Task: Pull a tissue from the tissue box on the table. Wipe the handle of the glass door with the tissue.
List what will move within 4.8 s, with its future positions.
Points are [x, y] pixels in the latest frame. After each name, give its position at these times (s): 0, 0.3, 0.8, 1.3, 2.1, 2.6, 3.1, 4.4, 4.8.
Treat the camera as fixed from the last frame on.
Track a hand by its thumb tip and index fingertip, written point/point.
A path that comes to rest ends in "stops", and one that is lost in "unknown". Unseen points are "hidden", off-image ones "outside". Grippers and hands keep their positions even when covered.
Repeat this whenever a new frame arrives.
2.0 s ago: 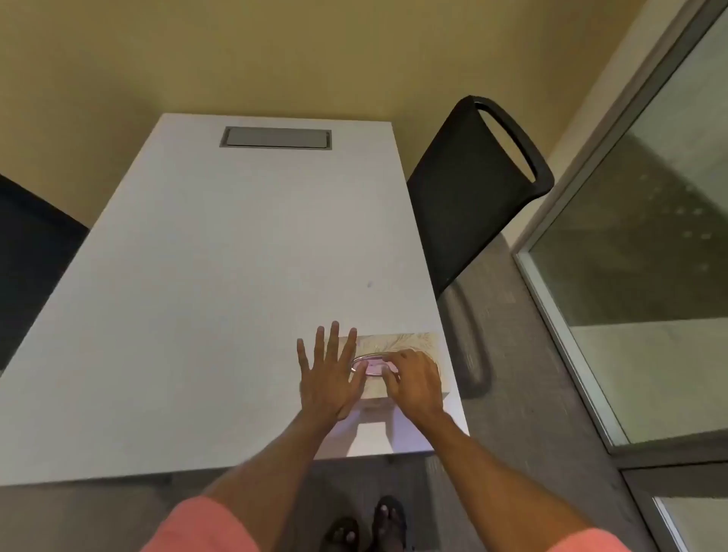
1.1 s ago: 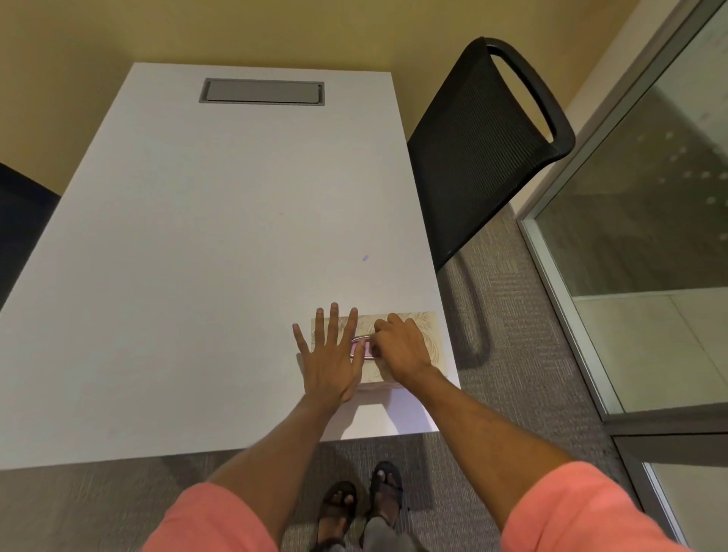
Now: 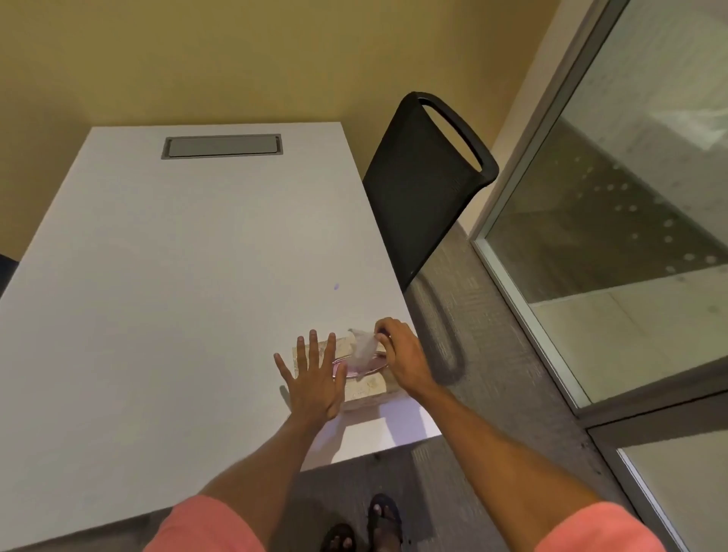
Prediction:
white paper tissue: [363, 348] [405, 329] [551, 378] outside outside outside outside outside outside
left hand: [347, 362]/[328, 327] [380, 330]/[376, 327] [541, 366]/[557, 372] outside outside outside outside outside outside
right hand: [380, 333]/[377, 335] [430, 321]/[425, 323] [580, 361]/[569, 358] outside outside outside outside outside outside

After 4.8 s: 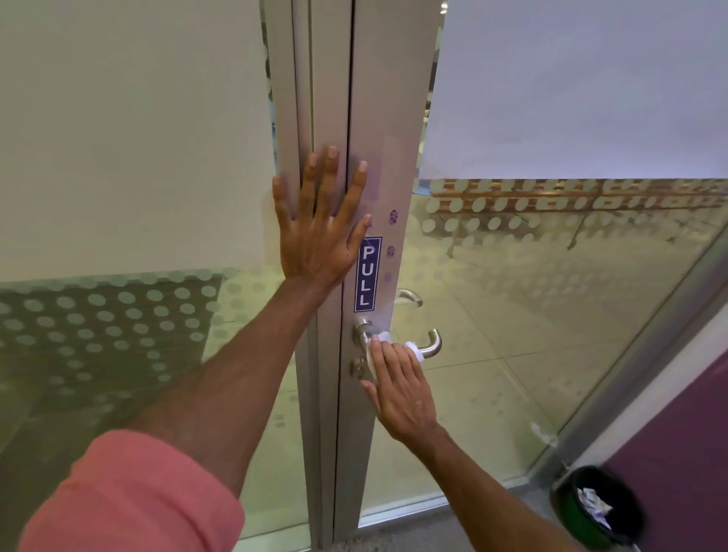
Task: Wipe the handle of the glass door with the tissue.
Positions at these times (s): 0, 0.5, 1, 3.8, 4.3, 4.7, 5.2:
white paper tissue: [399, 347] [431, 339] [413, 351] hidden hidden hidden [392, 356]
right hand: [361, 377]/[376, 341] [406, 360]/[410, 352] [354, 361]/[378, 353] unknown

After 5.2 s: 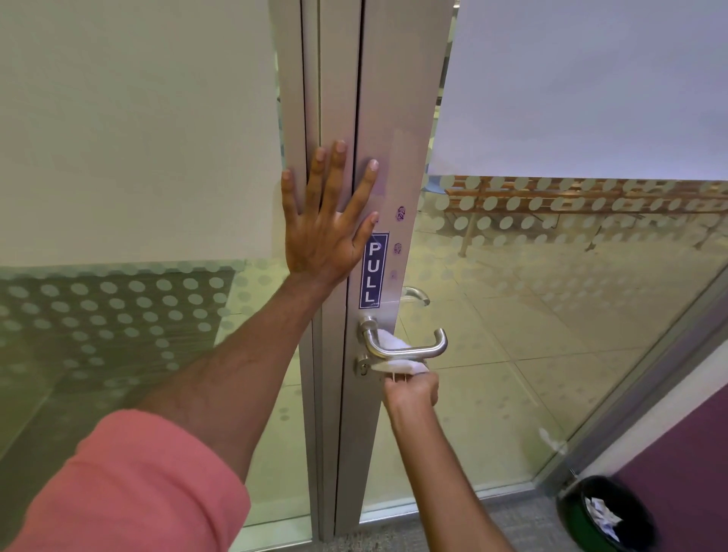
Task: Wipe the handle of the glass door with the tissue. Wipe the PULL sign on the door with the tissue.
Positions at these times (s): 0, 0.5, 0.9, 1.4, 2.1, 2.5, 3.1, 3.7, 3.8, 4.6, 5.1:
white paper tissue: [396, 354] [442, 311] [367, 322] [370, 325] [436, 335] [420, 338] [353, 442] [373, 468] [374, 472] [367, 444] [396, 274]
left hand: [372, 207]/[363, 159] [375, 207]/[364, 157] [376, 208]/[365, 159] [377, 208]/[365, 158] [376, 207]/[364, 158] [381, 237]/[378, 192] [359, 447]/[366, 442] [362, 477]/[354, 436] [363, 492]/[361, 451] [351, 428]/[356, 415] [355, 234]/[328, 179]
right hand: [422, 371]/[414, 356] [439, 317]/[438, 308] [353, 366]/[355, 331] [358, 385]/[362, 340] [427, 362]/[422, 342] [407, 371]/[400, 348] [372, 453]/[360, 436] [380, 467]/[388, 428] [381, 469]/[382, 433] [366, 438]/[353, 423] [407, 271]/[407, 244]

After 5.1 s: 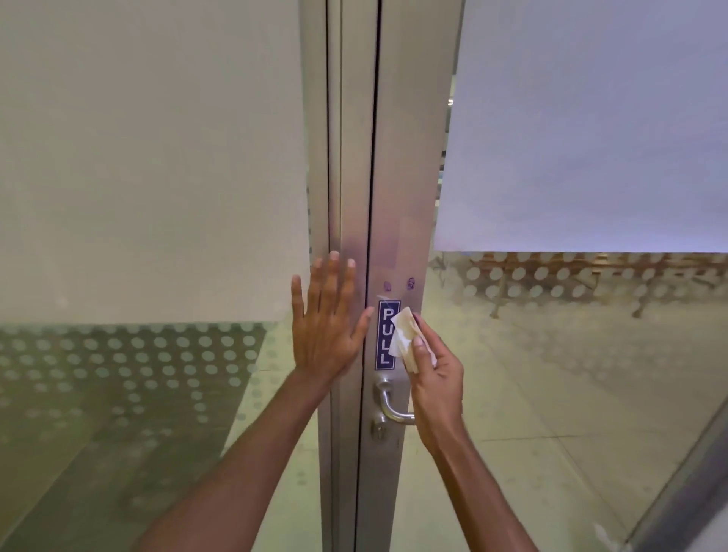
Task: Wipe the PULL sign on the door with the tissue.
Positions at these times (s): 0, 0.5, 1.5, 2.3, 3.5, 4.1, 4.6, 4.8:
white paper tissue: [406, 338] [410, 271] [392, 288] [416, 281] [412, 318] [411, 299] [396, 301] [392, 317]
left hand: [369, 301]/[346, 256] [367, 264]/[356, 221] stops
right hand: [416, 336]/[415, 310] [405, 309]/[407, 269] [353, 329]/[381, 283] [375, 319]/[409, 276] [380, 362]/[404, 317] [382, 347]/[401, 298] [376, 355]/[383, 307] [381, 355]/[380, 307]

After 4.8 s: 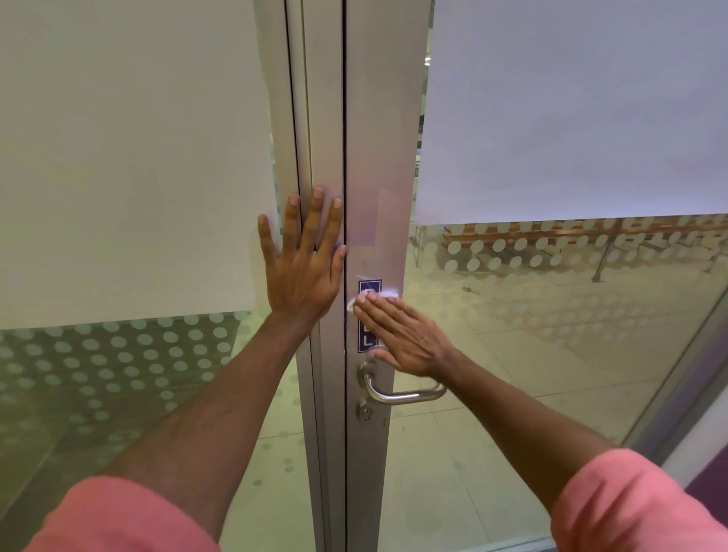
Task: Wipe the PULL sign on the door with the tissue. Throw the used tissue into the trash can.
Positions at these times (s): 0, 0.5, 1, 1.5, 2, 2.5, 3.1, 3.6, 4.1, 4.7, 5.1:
white paper tissue: [373, 298] [371, 318] [370, 320] [370, 279] [370, 245] [373, 296] [370, 317] [371, 344] [389, 499] outside outside
left hand: [342, 243]/[330, 198] [343, 244]/[331, 201] [342, 242]/[330, 199] [340, 243]/[330, 199] [340, 243]/[329, 198] [341, 243]/[331, 198] [342, 242]/[331, 197] [344, 380]/[342, 371] [388, 485]/[406, 482] outside outside
right hand: [363, 338]/[359, 288] [373, 363]/[359, 322] [370, 363]/[359, 320] [357, 332]/[357, 283] [349, 296]/[357, 247] [360, 339]/[359, 297] [382, 351]/[357, 320] [388, 386]/[362, 350] [411, 520]/[403, 473] outside outside

